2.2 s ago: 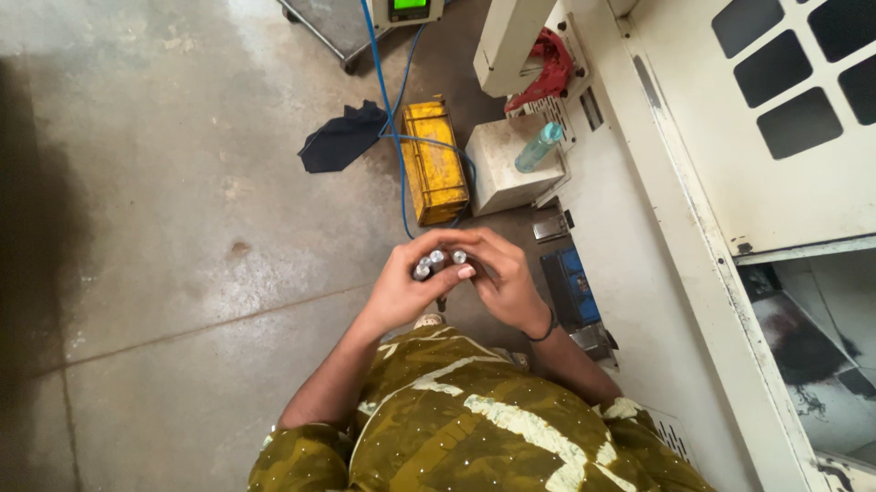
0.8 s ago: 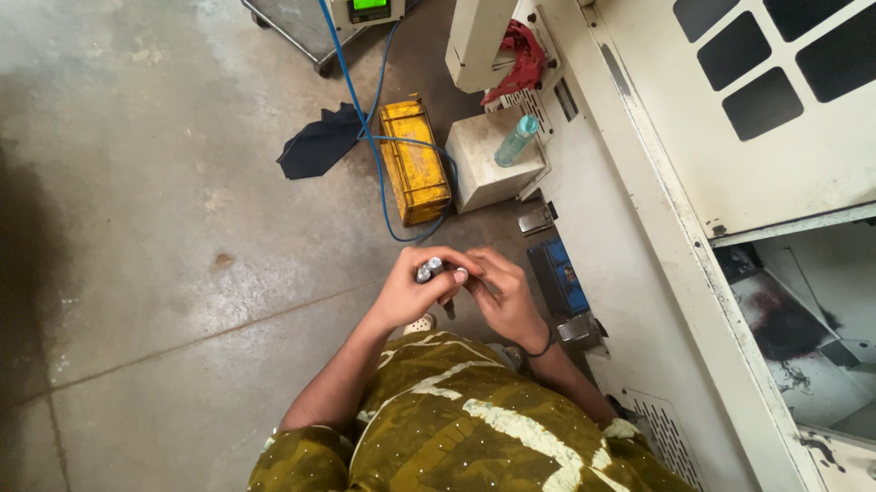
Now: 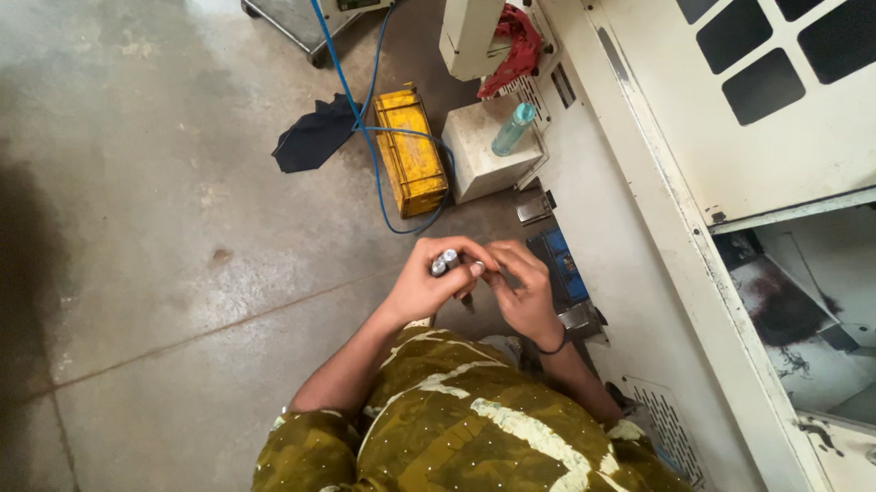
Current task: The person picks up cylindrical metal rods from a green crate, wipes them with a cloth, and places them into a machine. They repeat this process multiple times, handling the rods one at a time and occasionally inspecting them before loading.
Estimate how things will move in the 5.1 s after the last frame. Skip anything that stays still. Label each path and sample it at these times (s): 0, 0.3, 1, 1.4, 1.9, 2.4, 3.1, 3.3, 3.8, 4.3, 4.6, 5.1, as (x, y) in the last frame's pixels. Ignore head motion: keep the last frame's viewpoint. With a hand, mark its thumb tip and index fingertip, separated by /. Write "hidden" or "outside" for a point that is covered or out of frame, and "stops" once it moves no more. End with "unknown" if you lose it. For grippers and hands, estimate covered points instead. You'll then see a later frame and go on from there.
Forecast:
bunch of steel rods: (445, 262) (460, 259) (531, 265) (561, 288) (585, 301) (583, 310) (555, 268) (550, 253) (542, 258) stops
single steel rod: (468, 297) (494, 270) (573, 287) (598, 313) (625, 302) (625, 311) (603, 289) (672, 328) (595, 283) (588, 281) stops
left hand: (479, 267)/(491, 267) (492, 266)/(507, 267) (565, 289)/(596, 286) (590, 315)/(622, 316) (622, 324)/(663, 286) (622, 328)/(662, 297) (596, 279)/(625, 250) (587, 261)/(613, 239) (583, 266)/(603, 246) (579, 258)/(598, 242) (578, 255)/(594, 239) (578, 259)/(592, 249)
right hand: (484, 268)/(483, 251) (493, 266)/(494, 251) (572, 271)/(572, 252) (604, 291)/(605, 270) (608, 298)/(617, 272) (602, 309)/(612, 281) (592, 293)/(595, 275) (661, 340)/(681, 316) (585, 292)/(590, 271) (579, 291)/(583, 271) stops

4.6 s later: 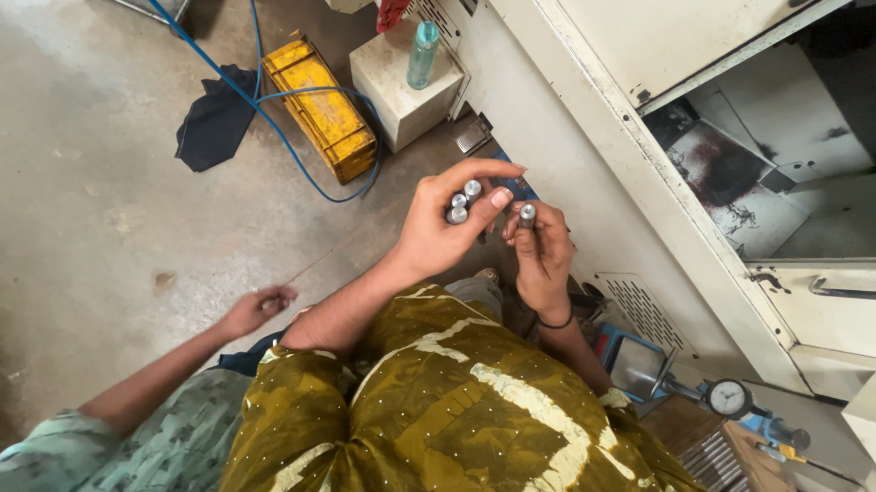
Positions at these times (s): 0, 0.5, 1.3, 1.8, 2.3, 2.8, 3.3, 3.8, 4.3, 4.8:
bunch of steel rods: (463, 202) (466, 204) (621, 172) (666, 163) (701, 163) (672, 191) (614, 206) (592, 221) (587, 215) (558, 201)
single steel rod: (527, 216) (528, 217) (650, 201) (713, 190) (728, 195) (704, 224) (630, 225) (608, 235) (605, 228) (579, 216)
left hand: (504, 194)/(515, 171) (506, 198)/(518, 183) (661, 178)/(661, 182) (698, 173)/(691, 181) (729, 176)/(717, 181) (697, 197)/(692, 196) (625, 216)/(629, 213) (602, 233)/(613, 230) (599, 224)/(607, 224) (569, 204)/(577, 201)
right hand: (520, 229)/(520, 206) (519, 230)/(519, 208) (643, 217)/(645, 199) (702, 204)/(705, 188) (718, 203)/(723, 190) (699, 225)/(705, 217) (625, 229)/(631, 221) (602, 233)/(611, 228) (599, 233)/(603, 224) (573, 221)/(576, 214)

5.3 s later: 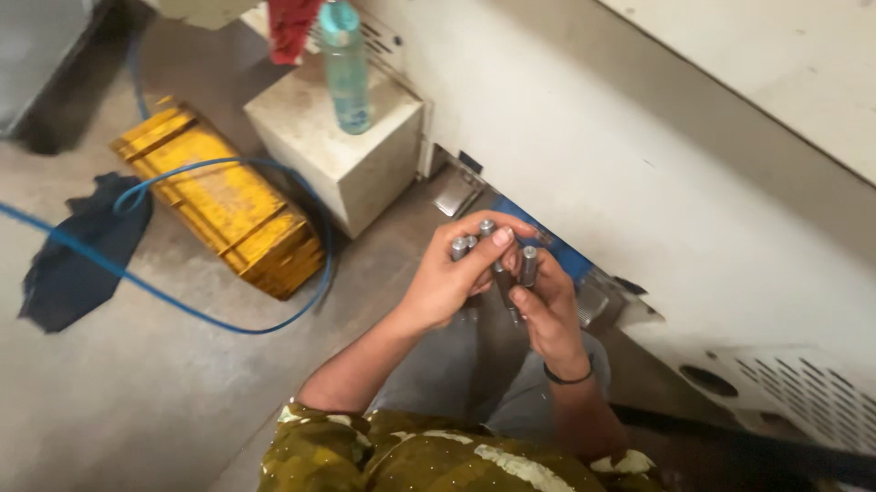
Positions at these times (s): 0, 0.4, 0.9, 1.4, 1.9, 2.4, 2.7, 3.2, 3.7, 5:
bunch of steel rods: (479, 250) (488, 173) hidden hidden hidden hidden hidden hidden hidden hidden
single steel rod: (528, 268) (588, 199) hidden hidden hidden hidden hidden hidden hidden hidden
left hand: (507, 233)/(530, 232) (527, 126)/(563, 162) unknown
right hand: (516, 288)/(516, 263) (578, 212)/(567, 191) unknown

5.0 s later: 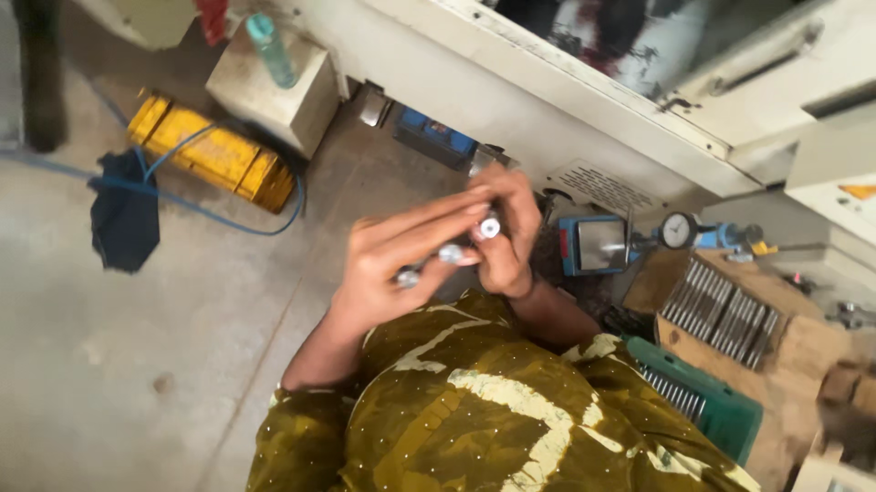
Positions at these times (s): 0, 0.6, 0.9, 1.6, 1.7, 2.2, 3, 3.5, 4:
bunch of steel rods: (427, 267) (563, 231) (663, 252) (677, 272) (677, 272) (695, 281) (585, 262) (524, 245) (487, 220)
single steel rod: (489, 228) (611, 273) (695, 397) (711, 366) (712, 366) hidden hidden hidden hidden
left hand: (455, 243)/(477, 208) (600, 247)/(627, 216) (685, 281)/(714, 267) (696, 301)/(711, 295) (695, 301)/(708, 296) (718, 307)/(731, 305) (623, 314)/(649, 204) (584, 288)/(579, 182) (483, 155)/(485, 137)
right hand: (488, 234)/(484, 210) (639, 264)/(625, 252) (689, 392)/(699, 390) (706, 363)/(705, 354) (702, 364)/(703, 355) (737, 368)/(746, 360) (558, 255)/(560, 248) (509, 237)/(513, 239) (510, 225)/(514, 199)

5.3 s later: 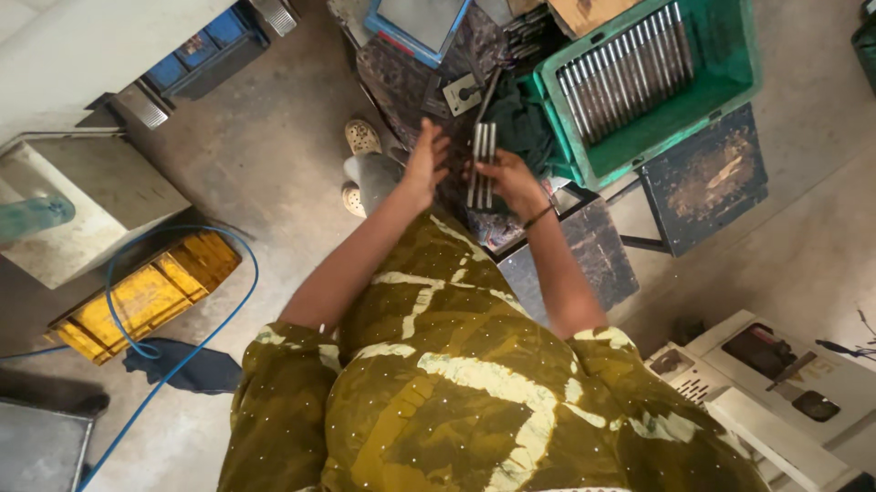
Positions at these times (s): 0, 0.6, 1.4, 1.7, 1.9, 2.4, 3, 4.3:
bunch of steel rods: (482, 165) (479, 110) (470, 129) stops
dark green cloth: (520, 126) (520, 126) (511, 142) (486, 164) (449, 119) (329, 219) (486, 154) hidden
left hand: (426, 124)/(441, 130) (295, 110)/(356, 76) (415, 127)/(435, 119) (463, 122)/(491, 123) (441, 123)/(471, 111) (248, 173)/(182, 116) (218, 201)/(219, 145) unknown
right hand: (478, 168)/(473, 160) (467, 111)/(481, 105) (527, 156)/(525, 142) (502, 169)/(501, 148) (450, 162)/(460, 122) (361, 138)/(346, 119) (477, 170)/(490, 150) unknown

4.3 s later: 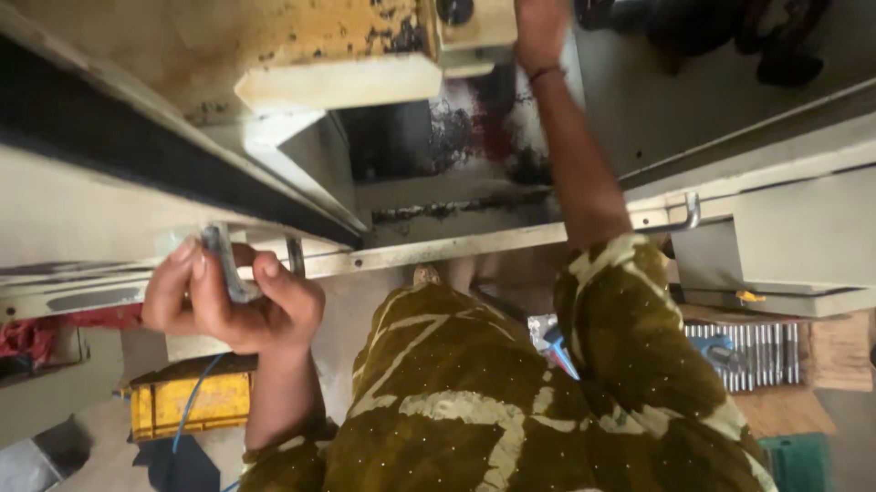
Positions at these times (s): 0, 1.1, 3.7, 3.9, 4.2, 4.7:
sliding machine door with windows: (116, 225) (66, 222) hidden (241, 389) outside outside
machined steel rod: hidden (502, 105) (535, 474) (520, 481) (422, 412) (301, 434)
left hand: (259, 260)/(201, 254) (265, 283)/(213, 288) unknown
right hand: outside (506, 130)/(509, 128) (572, 447)/(566, 440) (516, 419)/(505, 408) (424, 406)/(410, 395) (322, 435)/(303, 426)

